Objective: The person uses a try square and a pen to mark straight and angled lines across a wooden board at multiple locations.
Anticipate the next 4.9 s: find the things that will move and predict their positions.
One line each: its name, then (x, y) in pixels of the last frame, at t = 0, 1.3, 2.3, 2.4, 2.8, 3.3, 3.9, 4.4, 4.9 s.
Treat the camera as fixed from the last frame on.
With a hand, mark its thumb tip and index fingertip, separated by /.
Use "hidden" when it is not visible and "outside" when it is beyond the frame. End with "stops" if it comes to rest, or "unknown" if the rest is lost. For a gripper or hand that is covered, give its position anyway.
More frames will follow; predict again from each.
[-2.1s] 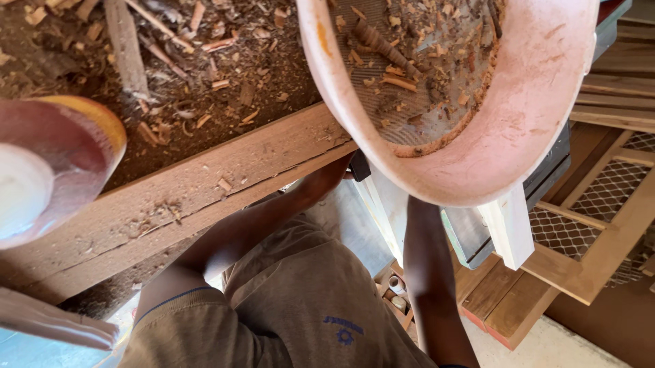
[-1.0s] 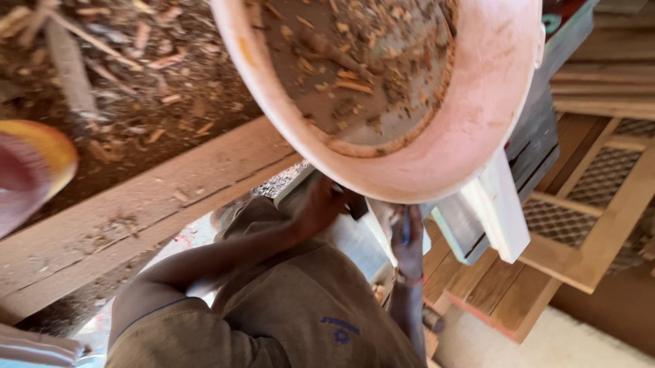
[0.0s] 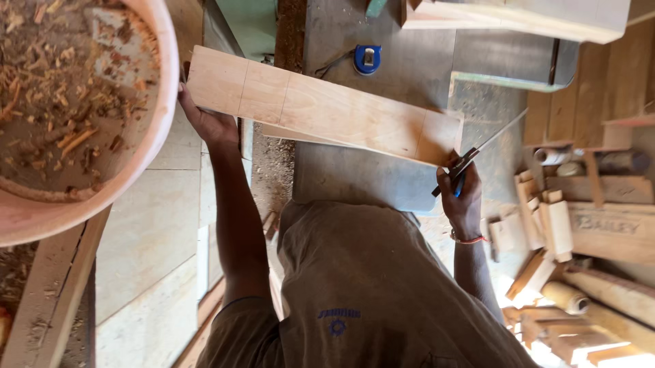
metal try square: (473, 155) (401, 91) (253, 68) (253, 70) (270, 32) (321, 68) stops
blue pen: (458, 184) (414, 140) (488, 57) (499, 76) (527, 158) (501, 192) (427, 136) (429, 135) (434, 135)
long pale board with marked lines: (325, 107) (343, 87) (351, 58) (356, 63) (366, 118) (341, 112) stops
left hand: (182, 93)/(190, 70) (369, 127)/(369, 101) (262, 95)/(256, 107) (265, 104)/(258, 114) (302, 96)/(282, 92) (315, 120)/(310, 83) stops
right hand: (442, 175)/(449, 168) (391, 157)/(395, 123) (478, 30)/(464, 43) (491, 48)/(486, 49) (502, 171)/(500, 148) (505, 168)/(479, 149) (407, 135)/(409, 128) (407, 133)/(412, 127) (412, 131)/(416, 126)

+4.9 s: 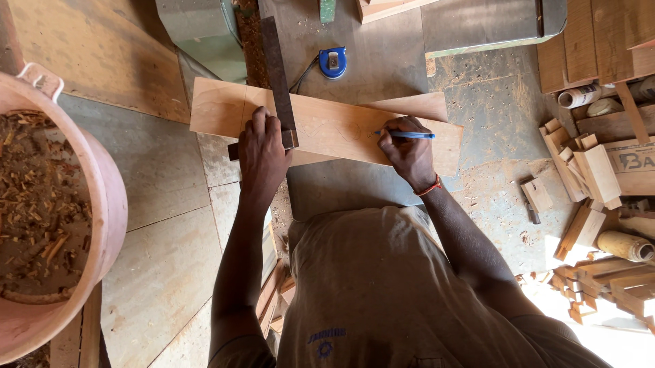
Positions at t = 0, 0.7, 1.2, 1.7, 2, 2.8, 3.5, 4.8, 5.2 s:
blue pen: (406, 134) (409, 135) (411, 132) (411, 133) (417, 128) (430, 127) (420, 129) stops
right hand: (383, 136)/(387, 130) (386, 134)/(389, 126) (388, 131)/(390, 126) (388, 131)/(390, 128) (394, 125)/(395, 121) (407, 119)/(407, 117) (396, 128)/(396, 123) stops

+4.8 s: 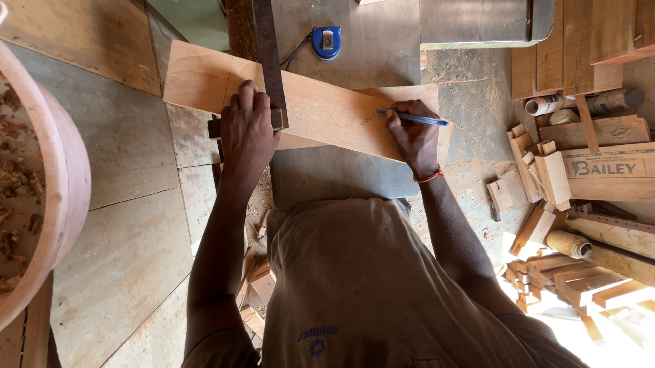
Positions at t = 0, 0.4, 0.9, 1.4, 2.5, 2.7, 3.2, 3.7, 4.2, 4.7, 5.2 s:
metal try square: (272, 76) (271, 76) (270, 73) (257, 73) (195, 96) (192, 88) (212, 70) (200, 52) (214, 93) (399, 105) (395, 108)
blue pen: (414, 118) (414, 116) (399, 131) (330, 104) outside (490, 48) (445, 85) (465, 84) (452, 134) (478, 155) (483, 152)
long pale board with marked lines: (308, 107) (308, 107) (311, 107) (317, 103) outside outside stops
wooden board with dark streak: (397, 93) (397, 93) (397, 93) (397, 93) (397, 93) (397, 93) (340, 101) (344, 95) (350, 146) (332, 153) (332, 153)
wooden board with round knot: hidden hidden hidden hidden hidden hidden hidden (342, 72) (340, 113) (334, 119) (334, 119)
left hand: (277, 128)/(264, 100) (277, 127)/(262, 98) (276, 120)/(261, 94) (279, 132)/(258, 134) (234, 119)/(220, 139) (227, 103)/(214, 118) (237, 91)/(216, 93) (246, 123)/(219, 77) (251, 163)/(237, 133) (376, 160)/(389, 137) (385, 153)/(387, 141)
right hand: (390, 113)/(391, 108) (390, 114)/(391, 111) (388, 112)/(383, 96) (320, 136)/(329, 97) outside (462, 49)/(486, 19) (424, 81)/(433, 64) (434, 103)/(458, 57) (421, 146)/(442, 115) (453, 146)/(468, 130) (457, 145)/(470, 125)

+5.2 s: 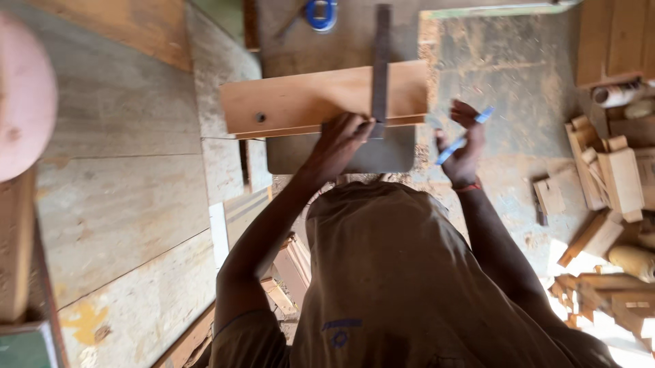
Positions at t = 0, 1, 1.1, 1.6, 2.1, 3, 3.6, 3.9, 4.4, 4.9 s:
metal try square: (380, 87) (376, 80) (376, 79) (372, 77) (372, 74) (283, 90) (289, 92) (292, 91) (296, 91) (295, 98)
blue pen: (464, 137) (446, 128) (431, 109) (397, 74) (428, 144) (336, 118) (349, 119) (348, 120) (297, 93) (283, 81)
left hand: (368, 132)/(371, 121) (364, 129)/(373, 107) (365, 130)/(373, 108) (356, 128)/(368, 108) (360, 126)/(367, 106) (310, 129)/(313, 124) (316, 126)/(320, 124) stops
right hand: (437, 128)/(453, 109) (432, 114)/(422, 98) (416, 99)/(413, 86) (388, 72)/(387, 59) (406, 133)/(405, 121) (321, 143)/(322, 120) (329, 143)/(333, 122) (328, 144)/(331, 121) (289, 104)/(288, 102) (275, 100)/(279, 97)

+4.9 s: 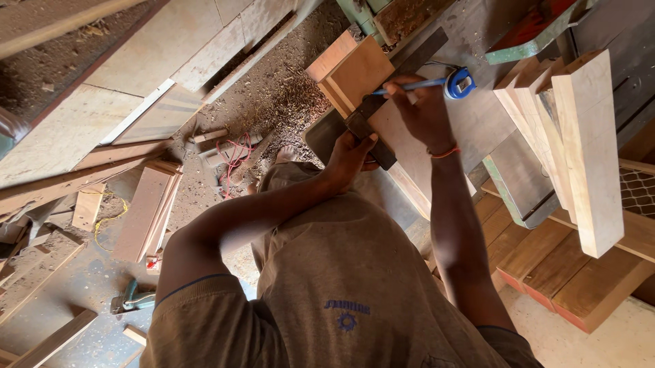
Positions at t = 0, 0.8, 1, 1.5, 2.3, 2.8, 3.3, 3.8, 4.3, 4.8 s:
metal try square: (381, 92) (385, 95) (382, 96) (375, 92) (360, 62) (384, 60) outside outside (412, 5) (410, 4)
blue pen: (411, 86) (424, 66) (413, 72) (424, 139) (497, 130) (492, 141) (456, 153) (455, 143) stops
wooden board with round knot: (399, 123) (399, 123) (399, 123) (395, 120) (421, 127) (418, 126) (404, 116) stops
left hand: (374, 135)/(376, 134) (375, 137)/(377, 135) (376, 136)/(379, 136) (373, 135)/(374, 133) (349, 120)/(337, 130) (363, 120)/(360, 119) (413, 37)/(409, 27) (411, 33)/(407, 34) stops
right hand: (389, 89)/(389, 87) (399, 75)/(398, 75) (394, 80)/(393, 77) (397, 148)/(414, 118) (457, 153)/(465, 141) (472, 147)/(476, 131) (446, 137)/(450, 130) (439, 128)/(445, 123) stops

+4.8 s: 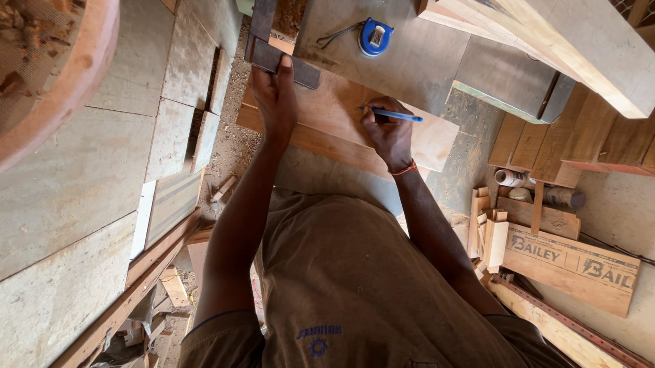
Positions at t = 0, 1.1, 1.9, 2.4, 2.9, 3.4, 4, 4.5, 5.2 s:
metal try square: (262, 39) (261, 40) (261, 39) (259, 39) (259, 40) (281, 29) (369, 92) (430, 119) (421, 112)
blue pen: (392, 113) (396, 110) (397, 109) (402, 107) (438, 115) (453, 153) (473, 177) (455, 180) (474, 158)
wooden board with round knot: (348, 112) (348, 112) (348, 112) (348, 112) (348, 112) (360, 111) (349, 125) (343, 129) (341, 147)
left hand: (284, 61)/(282, 60) (283, 62)/(281, 60) (282, 61)/(281, 60) (281, 62)/(279, 61) (282, 62)/(281, 61) (296, 59)/(292, 53) (347, 101)/(344, 94) (419, 96)/(409, 74) (409, 112)/(401, 93)
right hand: (367, 114)/(369, 107) (372, 108)/(373, 102) (373, 107)/(373, 102) (374, 107)/(375, 101) (414, 100)/(412, 91) (446, 137)/(457, 130) (477, 164)/(477, 148) (435, 176)/(458, 158) (461, 159)/(475, 146)

